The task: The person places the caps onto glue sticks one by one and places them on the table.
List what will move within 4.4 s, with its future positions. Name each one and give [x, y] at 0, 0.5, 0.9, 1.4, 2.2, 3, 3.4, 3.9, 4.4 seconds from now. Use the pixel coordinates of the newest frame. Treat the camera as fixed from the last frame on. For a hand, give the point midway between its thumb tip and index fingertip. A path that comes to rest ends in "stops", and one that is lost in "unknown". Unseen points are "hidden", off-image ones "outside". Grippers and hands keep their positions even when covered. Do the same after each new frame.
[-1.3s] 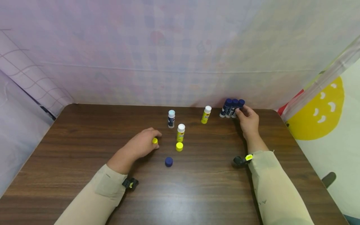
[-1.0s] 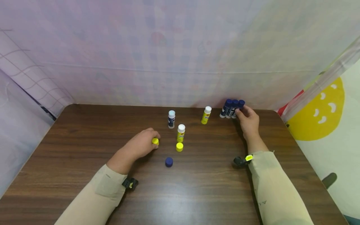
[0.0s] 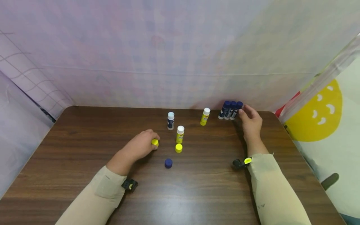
yellow glue stick cap: [155, 142] [156, 142] [157, 141] [158, 141] [160, 139] [162, 137] stops
left hand: [164, 143] [165, 141] [166, 141] [168, 140] [169, 139] [171, 136] [172, 136] stops
right hand: [246, 107] [247, 107] [247, 107] [244, 107] [232, 107] [219, 111] [214, 114] [204, 118] [193, 124]

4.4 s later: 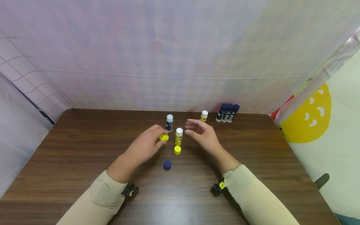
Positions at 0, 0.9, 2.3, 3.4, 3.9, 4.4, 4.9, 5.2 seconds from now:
yellow glue stick cap: [164, 137] [165, 138] [167, 138] [168, 137] [169, 134] stops
right hand: [191, 126] [184, 132] [183, 136] stops

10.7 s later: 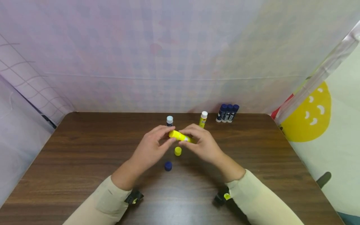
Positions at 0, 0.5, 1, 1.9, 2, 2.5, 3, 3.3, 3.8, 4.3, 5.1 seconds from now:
yellow glue stick cap: [174, 134] [181, 126] [194, 116] [217, 107] [218, 107] [231, 102] [242, 101] [247, 102] [247, 105] [246, 106] [245, 108]
yellow glue stick: [184, 138] [190, 133] [200, 124] [220, 117] [220, 117] [231, 113] [239, 112] [243, 112] [243, 114] [242, 115] [240, 116]
left hand: [181, 133] [181, 134] [183, 136] [180, 141] [180, 141] [179, 144] [180, 147] [180, 148] [180, 153] [180, 157] [179, 162]
right hand: [184, 138] [190, 132] [202, 122] [222, 113] [223, 113] [233, 109] [242, 107] [246, 107] [246, 110] [245, 110] [244, 112]

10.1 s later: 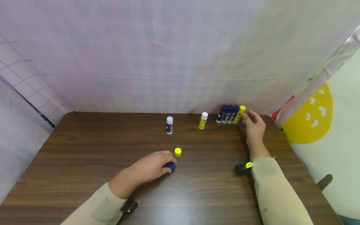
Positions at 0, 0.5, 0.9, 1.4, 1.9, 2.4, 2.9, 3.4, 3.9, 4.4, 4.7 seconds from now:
right hand: [248, 112] [246, 111] [237, 110] [229, 110] [219, 111] [206, 112] [194, 113] [188, 113] [182, 115] [179, 117] [177, 119]

